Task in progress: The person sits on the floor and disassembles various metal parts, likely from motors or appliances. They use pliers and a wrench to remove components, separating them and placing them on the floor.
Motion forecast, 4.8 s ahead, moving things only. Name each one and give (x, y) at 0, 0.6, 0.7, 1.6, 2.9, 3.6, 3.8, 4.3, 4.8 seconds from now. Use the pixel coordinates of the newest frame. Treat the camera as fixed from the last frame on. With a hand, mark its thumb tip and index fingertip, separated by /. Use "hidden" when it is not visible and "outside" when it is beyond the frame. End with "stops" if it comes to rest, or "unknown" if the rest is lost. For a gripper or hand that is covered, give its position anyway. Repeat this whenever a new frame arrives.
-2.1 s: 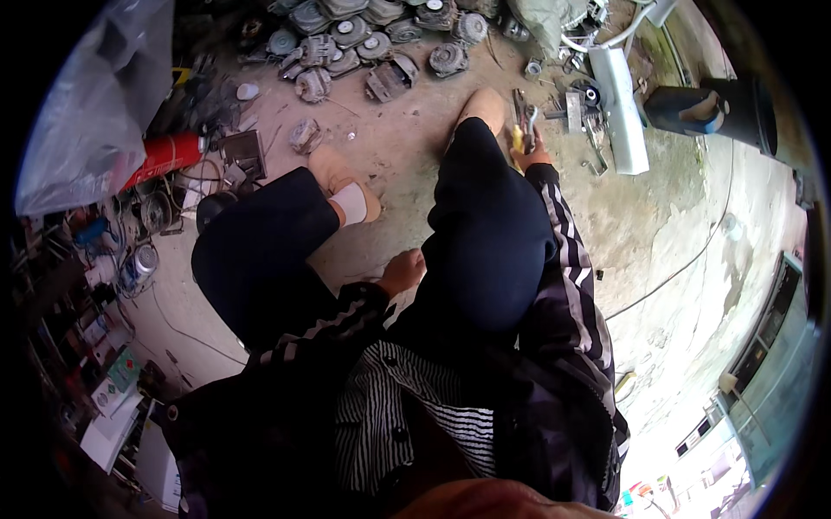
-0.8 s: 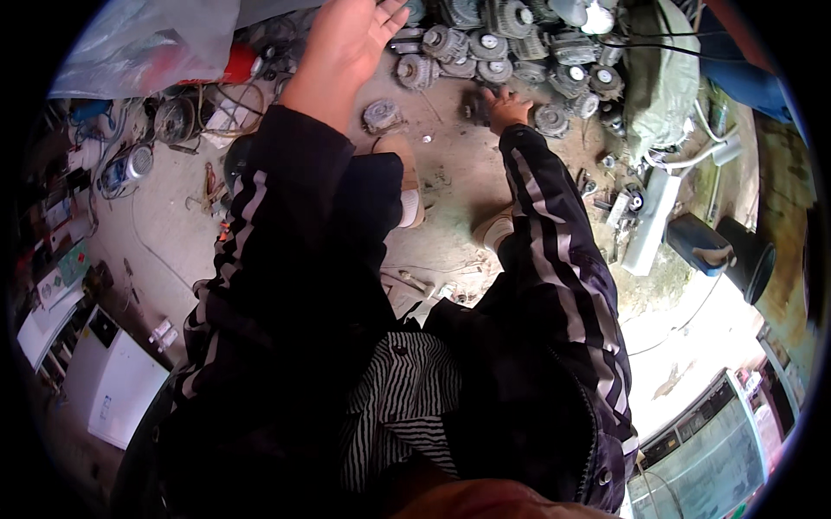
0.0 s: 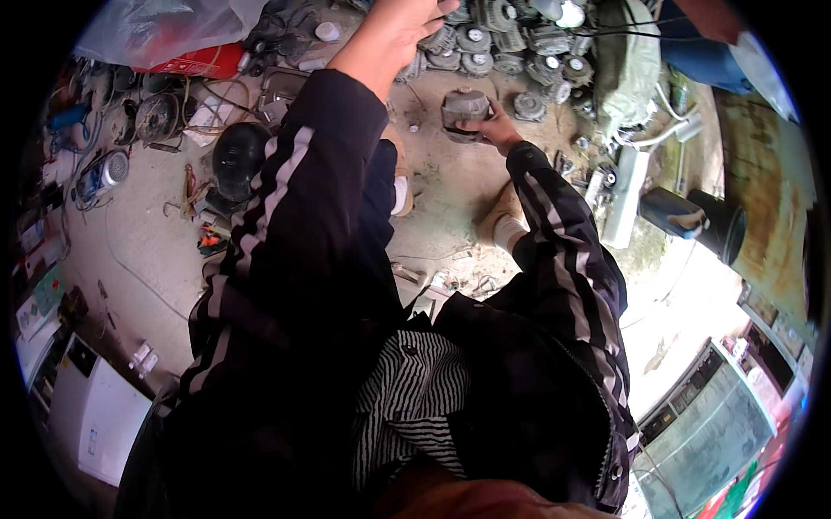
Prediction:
motor stator with copper windings: (465, 114) (543, 154) (543, 152) (538, 65) (512, 48) (503, 45) (505, 41) (509, 24) (510, 37)
square metal motor end cover: (464, 134) (525, 192) (525, 193) (557, 110) (558, 103) (557, 119) (560, 115) (551, 103) (547, 116)
motor rotor with gray housing: (465, 99) (592, 263) (603, 276) (593, 78) (542, 33) (527, 41) (527, 36) (523, 19) (522, 23)
left hand: outside (566, 151)/(552, 132) (566, 150)/(562, 133) (537, 52)/(528, 58) (495, 9)/(507, 42) (486, 3)/(520, 48) (483, 3)/(520, 51) outside/(513, 35) (487, 3)/(517, 43)
right hand: (460, 124)/(473, 100) (577, 197)/(558, 139) (589, 191)/(562, 135) (560, 118)/(555, 99) (549, 119)/(557, 91) (545, 156)/(570, 87) (546, 154)/(574, 85) (573, 109)/(544, 85) (509, 140)/(574, 91)

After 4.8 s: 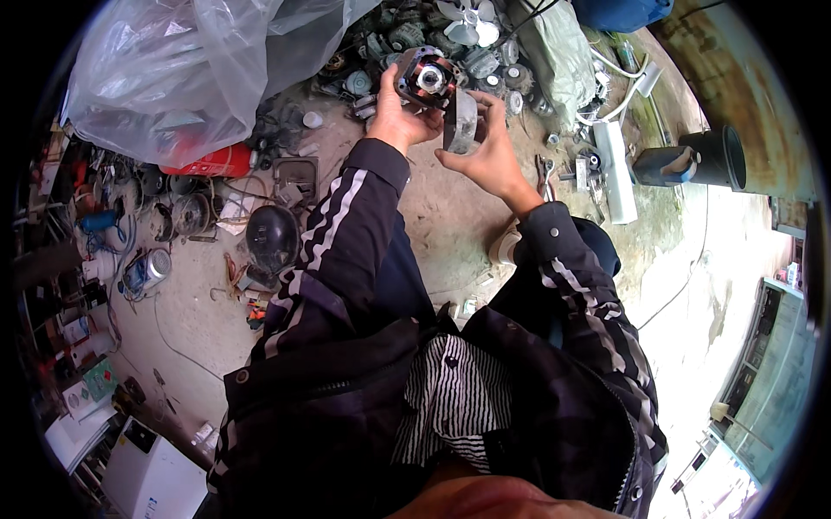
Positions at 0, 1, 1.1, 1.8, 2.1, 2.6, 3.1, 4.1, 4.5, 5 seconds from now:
motor stator with copper windings: (427, 79) (440, 79) (443, 81) (491, 125) (496, 121) (491, 121) (505, 132) (527, 118) (542, 131) (530, 134)
square metal motor end cover: (461, 122) (459, 146) (458, 147) (479, 117) (482, 113) (474, 112) (489, 120) (445, 148) (451, 183) (420, 223)
motor rotor with gray housing: (404, 69) (409, 65) (412, 65) (477, 220) stops
left hand: (395, 63)/(433, 81) (400, 58)/(447, 67) (403, 59)/(451, 68) (428, 78)/(423, 87) (496, 145)/(466, 74) (487, 140)/(456, 80) (503, 144)/(469, 87) (444, 118)/(459, 144) (458, 163)/(447, 171) (440, 182)/(422, 172)
right hand: (441, 152)/(472, 94) (485, 124)/(477, 106) (485, 124)/(476, 108) (505, 87)/(506, 90) (504, 90)/(500, 97) (494, 93)/(486, 98) (530, 100)/(516, 101) (556, 84)/(544, 92) (566, 95)/(557, 106) (547, 93)/(539, 107)

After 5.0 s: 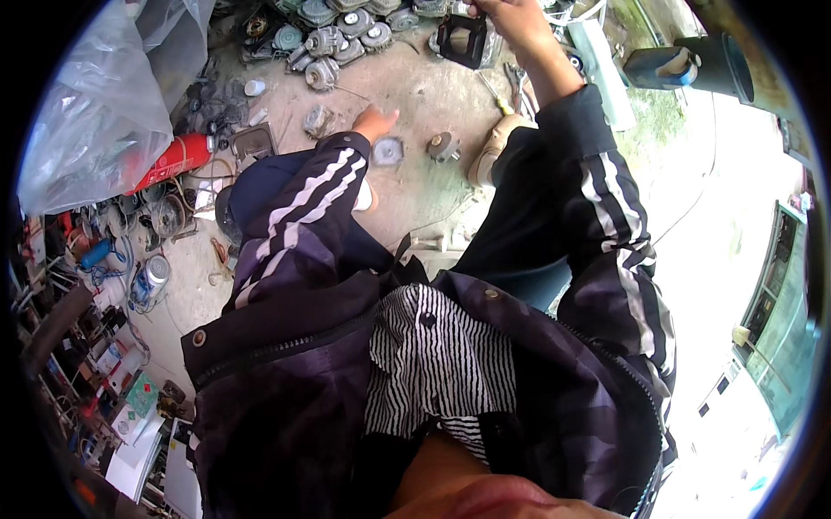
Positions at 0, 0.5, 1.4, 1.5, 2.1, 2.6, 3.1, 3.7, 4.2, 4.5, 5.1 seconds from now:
motor stator with copper windings: (465, 40) (425, 36) (297, 30) (287, 31) (289, 28) (278, 26) (265, 31) (262, 36) (305, 69) (351, 93) (441, 100)
left hand: (396, 114)/(377, 108) (437, 63)/(401, 32) (301, 22)/(353, 20) (305, 24)/(351, 22) (343, 40)/(354, 19) (368, 51)/(325, 12) (362, 50)/(323, 4) (367, 46)/(334, 0) (395, 69)/(358, 33) (347, 56)/(317, 42) (306, 37)/(289, 25)
right hand: outside/(469, 7) outside/(421, 7) outside (390, 3)/(385, 6) (370, 27)/(367, 35) (383, 19)/(390, 4) (375, 30)/(392, 28) (371, 36)/(386, 43) (374, 19)/(388, 28) (396, 61)/(400, 70) (470, 88)/(475, 95)

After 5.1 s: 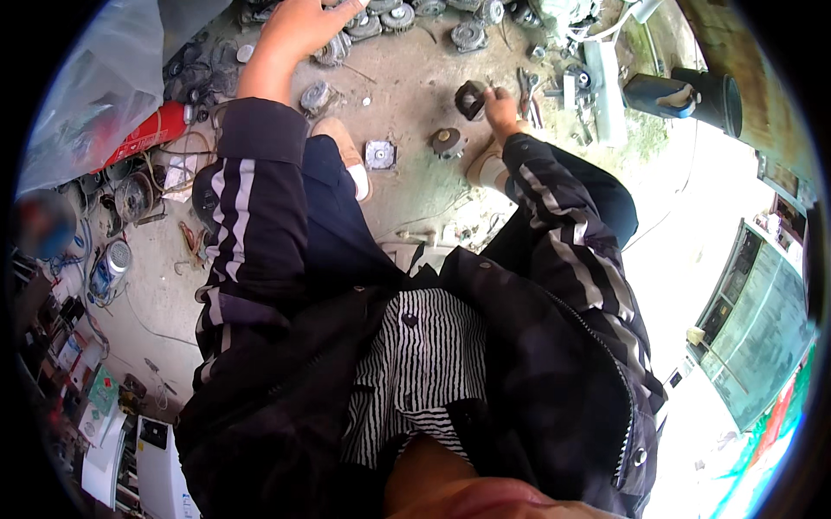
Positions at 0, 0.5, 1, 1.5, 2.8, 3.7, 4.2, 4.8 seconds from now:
motor stator with copper windings: (473, 100) (492, 105) stops
motor rotor with gray housing: (448, 143) (447, 143) (442, 93) outside outside outside outside outside
left hand: (362, 3)/outside outside (405, 17)/(391, 3) (485, 25)/(470, 11) (507, 17)/outside outside/(473, 7) outside/(466, 3) (500, 26)/outside
right hand: (484, 88)/(486, 94) (462, 135)/(468, 142) (443, 92)/(457, 93) (506, 26)/(529, 7) outside outside outside outside

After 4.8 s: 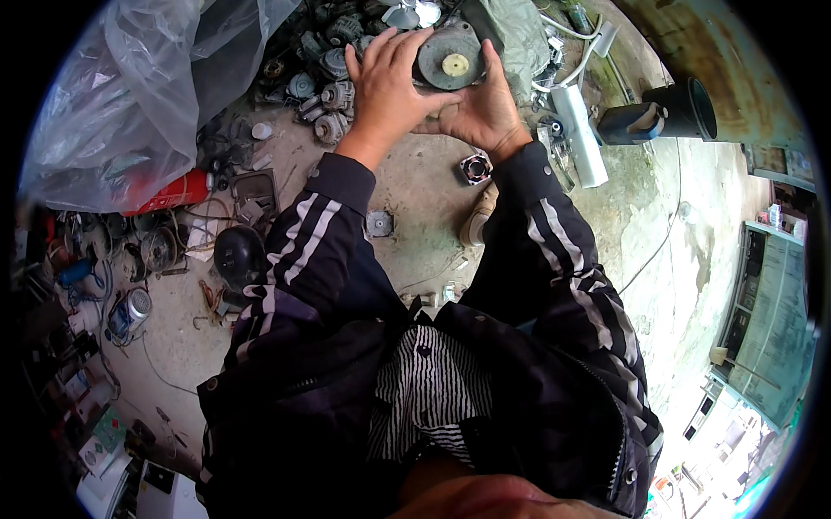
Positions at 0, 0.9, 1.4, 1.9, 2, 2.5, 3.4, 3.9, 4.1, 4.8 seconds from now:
motor rotor with gray housing: (451, 60) (426, 80) (436, 82) (393, 86) (381, 89) (376, 111) (392, 100) (414, 91) (423, 80) (373, 82)
red-handled pliers: (510, 155) (510, 155) (510, 155) (510, 155) (510, 155) (510, 155) (505, 155) (543, 154) (625, 134) (489, 80)
left hand: (452, 96)/(432, 31) (422, 76)/(420, 74) (431, 69)/(432, 73) (389, 71)/(384, 75) (372, 80)/(371, 81) (378, 98)/(369, 96) (398, 85)/(386, 87) (427, 82)/(409, 75) (429, 75)/(419, 65) (403, 105)/(354, 61)
right hand: (493, 44)/(420, 51) (463, 66)/(452, 67) (459, 68)/(442, 75) (610, 83)/(594, 79) (622, 122)/(607, 123) (519, 190)/(520, 190) (501, 174)/(515, 173) (545, 167)/(548, 173) (607, 151)/(616, 146) (466, 117)/(475, 84)

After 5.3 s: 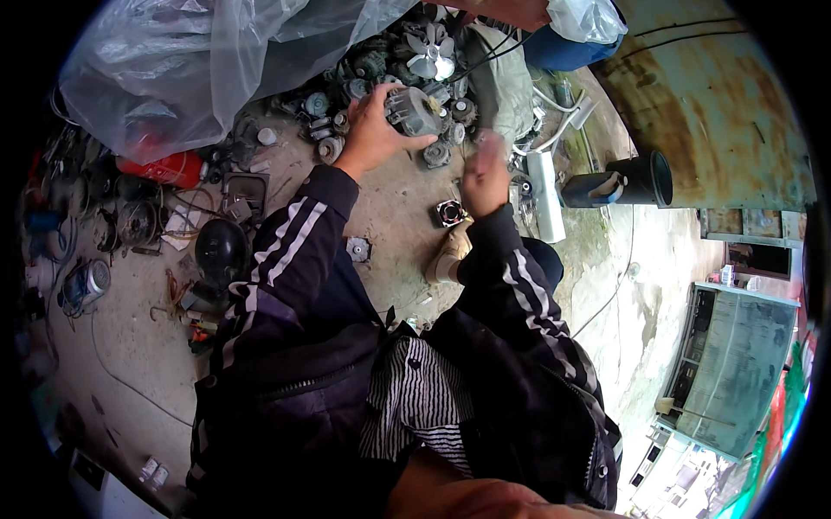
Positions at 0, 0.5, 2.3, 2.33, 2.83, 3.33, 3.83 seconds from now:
motor rotor with gray housing: (412, 112) (411, 119) (456, 165) (459, 165) (425, 129) (422, 128) (427, 124)
red-handled pliers: (490, 140) (495, 157) (487, 136) (486, 134) (508, 163) (532, 156) (464, 153)
left hand: (428, 139)/(398, 87) (428, 148)/(403, 94) (456, 146)/(460, 142) (457, 148)/(462, 142) (398, 111)/(431, 130) (397, 113)/(429, 134) (397, 108)/(440, 130)
right hand: (476, 161)/(489, 137) (481, 175)/(494, 155) (468, 145)/(477, 158) (467, 146)/(477, 159) (471, 173)/(493, 161) (490, 165)/(518, 153) (449, 181)/(468, 154)

